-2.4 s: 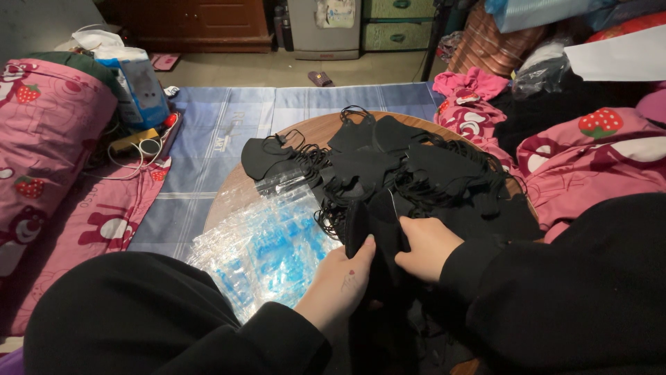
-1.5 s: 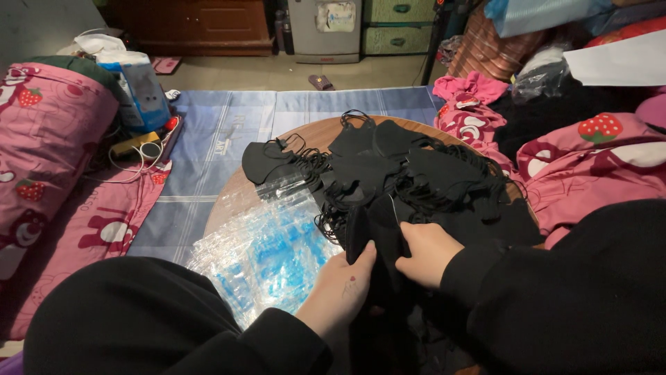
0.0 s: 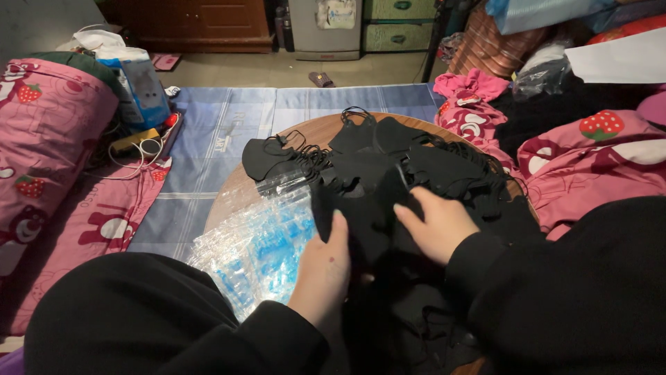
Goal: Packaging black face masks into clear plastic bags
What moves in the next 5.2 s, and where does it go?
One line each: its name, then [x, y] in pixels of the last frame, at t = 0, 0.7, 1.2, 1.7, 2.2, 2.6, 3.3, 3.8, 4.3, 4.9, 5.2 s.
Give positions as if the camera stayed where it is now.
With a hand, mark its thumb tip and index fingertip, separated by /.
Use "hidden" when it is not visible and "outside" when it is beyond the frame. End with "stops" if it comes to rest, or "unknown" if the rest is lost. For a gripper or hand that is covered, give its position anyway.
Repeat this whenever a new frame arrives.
stack of black face masks: [338, 216] [334, 214] [336, 209] [366, 212] [370, 215] stops
black face mask: [393, 203] [415, 165] [377, 205] [374, 210] hidden hidden hidden hidden hidden hidden hidden
left hand: [337, 214]/[360, 239] [328, 206]/[364, 232] [326, 196]/[382, 229] [385, 217]/[395, 229] [387, 229]/[394, 248] [374, 219]/[392, 250] [376, 248]/[375, 241] [373, 248]/[372, 250] [371, 249]/[373, 253] [370, 248]/[374, 255] [375, 246]/[380, 247]
right hand: [402, 213]/[408, 205] [426, 164]/[432, 152] [400, 193]/[401, 182] [395, 198]/[387, 186] [393, 204]/[380, 191] [391, 203]/[383, 195] [364, 237]/[365, 194] [365, 239]/[364, 193] stops

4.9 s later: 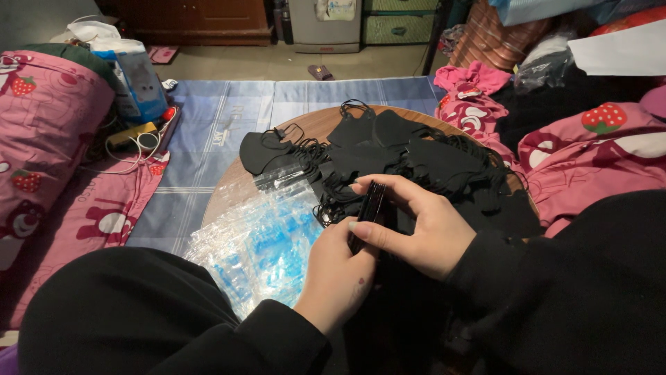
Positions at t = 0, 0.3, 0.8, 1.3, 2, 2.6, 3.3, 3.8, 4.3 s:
stack of black face masks: [374, 211] [371, 213] [368, 221] [345, 207] [339, 203] stops
left hand: [369, 242]/[373, 250] [374, 240]/[379, 241] [375, 241]/[376, 246] [336, 185]/[353, 226] [323, 189]/[352, 230] [331, 197]/[346, 242] [327, 196]/[348, 241] [324, 193]/[354, 233] [320, 193]/[355, 230]
right hand: [363, 233]/[359, 186] [363, 231]/[361, 183] [360, 233]/[347, 209] [381, 218]/[388, 183] [401, 246]/[396, 201] [406, 240]/[397, 207] [403, 243]/[394, 209] [404, 244]/[397, 219] [403, 244]/[388, 203]

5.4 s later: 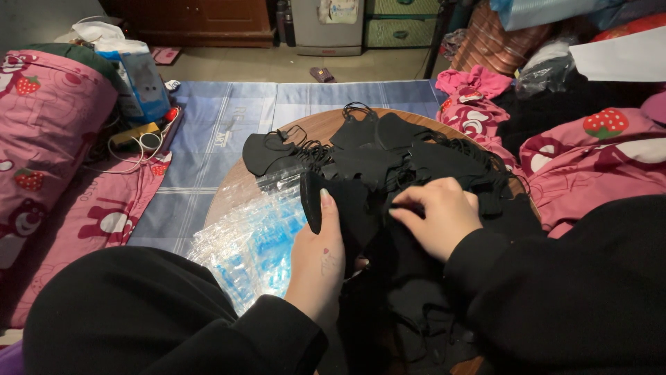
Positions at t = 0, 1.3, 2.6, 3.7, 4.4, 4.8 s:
stack of black face masks: [337, 207] [357, 212] [338, 205] [371, 215] [379, 213] [379, 213]
black face mask: [406, 237] [394, 232] [387, 211] hidden hidden hidden
left hand: [320, 195]/[355, 227] [366, 215]/[370, 239] [350, 197]/[382, 227] [364, 251]/[365, 245] [370, 245]/[366, 246] [370, 245]/[368, 246]
right hand: [399, 213]/[399, 207] [384, 240]/[380, 164] [405, 191]/[397, 158] [374, 215]/[376, 176] [366, 227]/[364, 189] [366, 227]/[365, 189]

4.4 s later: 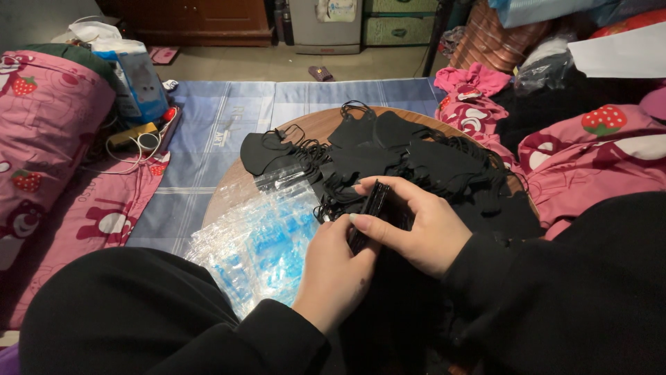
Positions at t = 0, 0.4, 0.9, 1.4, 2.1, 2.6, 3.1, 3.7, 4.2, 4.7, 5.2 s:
stack of black face masks: [377, 213] [377, 212] [377, 211] [375, 212] [324, 189] [325, 190] [325, 189] [323, 188] [320, 188] [284, 181] [371, 215]
black face mask: hidden hidden hidden hidden hidden hidden hidden [410, 238] [410, 238] [408, 240] [400, 228]
left hand: [368, 245]/[364, 245] [368, 244]/[366, 245] [366, 245]/[362, 246] [364, 245]/[364, 246] [333, 188]/[347, 221] [336, 190]/[350, 219] [334, 190]/[348, 220] [332, 183]/[341, 223] [330, 182]/[343, 218] [298, 170]/[310, 191] [373, 238]/[370, 239]
right hand: [364, 226]/[362, 189] [363, 226]/[362, 188] [364, 227]/[360, 188] [364, 227]/[360, 190] [420, 236]/[422, 202] [411, 240]/[422, 210] [415, 250]/[433, 223] [414, 224]/[420, 191] [405, 203]/[405, 193] [409, 217]/[408, 210] [405, 223]/[391, 208]

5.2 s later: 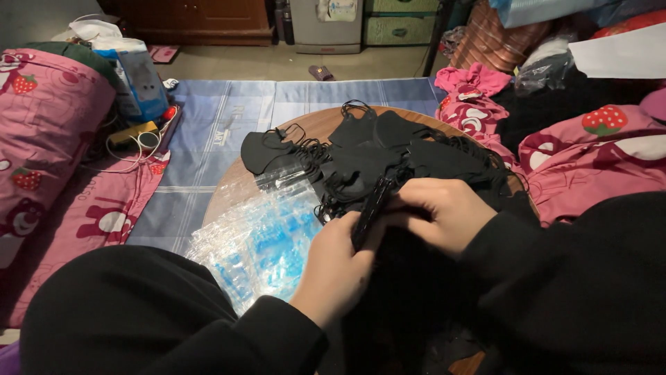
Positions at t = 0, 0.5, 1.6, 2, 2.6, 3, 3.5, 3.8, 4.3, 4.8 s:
stack of black face masks: [371, 214] [334, 198] [368, 208] [367, 211] [362, 219] [363, 221] [360, 226] [359, 210] [353, 209] [372, 215]
black face mask: [401, 227] [388, 195] [377, 206] hidden hidden hidden hidden hidden hidden hidden
left hand: [373, 237]/[371, 238] [349, 200]/[361, 224] [376, 213]/[387, 238] [380, 232]/[381, 245] [368, 238]/[368, 253] [370, 239]/[364, 253] [365, 243]/[353, 247] [377, 211]/[368, 256] [345, 184]/[348, 238] [370, 225]/[359, 258]
right hand: [405, 222]/[392, 207] [410, 180]/[415, 178] [390, 201]/[381, 186] [378, 219]/[371, 160] [367, 232]/[352, 184] [368, 230]/[352, 196] [366, 239]/[347, 202] [385, 231]/[376, 176] [403, 235]/[397, 194] [393, 225]/[384, 210]

